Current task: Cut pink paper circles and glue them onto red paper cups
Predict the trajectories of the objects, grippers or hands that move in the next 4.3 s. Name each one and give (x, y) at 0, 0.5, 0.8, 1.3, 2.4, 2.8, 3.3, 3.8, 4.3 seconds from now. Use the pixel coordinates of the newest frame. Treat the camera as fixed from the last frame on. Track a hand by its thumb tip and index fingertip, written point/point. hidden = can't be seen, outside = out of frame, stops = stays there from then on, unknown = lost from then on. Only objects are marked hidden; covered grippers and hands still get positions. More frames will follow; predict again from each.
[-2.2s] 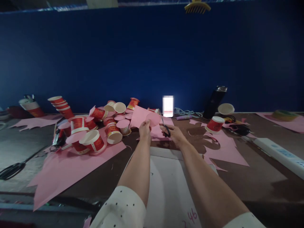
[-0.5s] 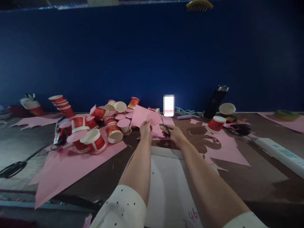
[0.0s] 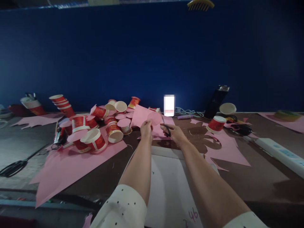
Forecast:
right hand: (160, 127)/(160, 124) (160, 127)/(160, 125) (160, 127)/(160, 124) (161, 126)/(161, 124) (161, 126)/(161, 125) (161, 127)/(160, 124) (161, 127)/(160, 125) (161, 127)/(161, 125) (166, 126)/(171, 125)

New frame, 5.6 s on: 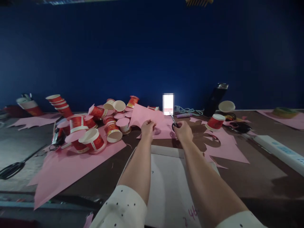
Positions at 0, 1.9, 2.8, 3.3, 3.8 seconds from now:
black-handled scissors: (174, 124) hidden (178, 130) (168, 122) (166, 123)
pink paper circle: (155, 122) (164, 125) (156, 123) (149, 117) (149, 115)
left hand: (156, 121)/(153, 120) (164, 127)/(162, 123) (159, 123)/(157, 125) (151, 119)/(148, 121) (150, 118)/(147, 121)
right hand: (174, 126)/(177, 124) (170, 124)/(171, 121) (179, 134)/(183, 128) (170, 121)/(167, 119) (165, 124)/(163, 120)

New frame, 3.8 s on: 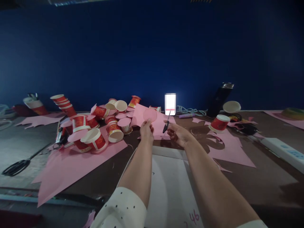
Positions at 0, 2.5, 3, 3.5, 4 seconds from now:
black-handled scissors: (167, 124) (161, 130) (162, 131) (177, 127) (178, 129)
pink paper circle: (150, 115) hidden (153, 117) (156, 120) (166, 130)
right hand: (167, 125)/(164, 121) (157, 131)/(156, 129) (157, 134)/(158, 131) (174, 128)/(180, 127) (178, 132)/(185, 128)

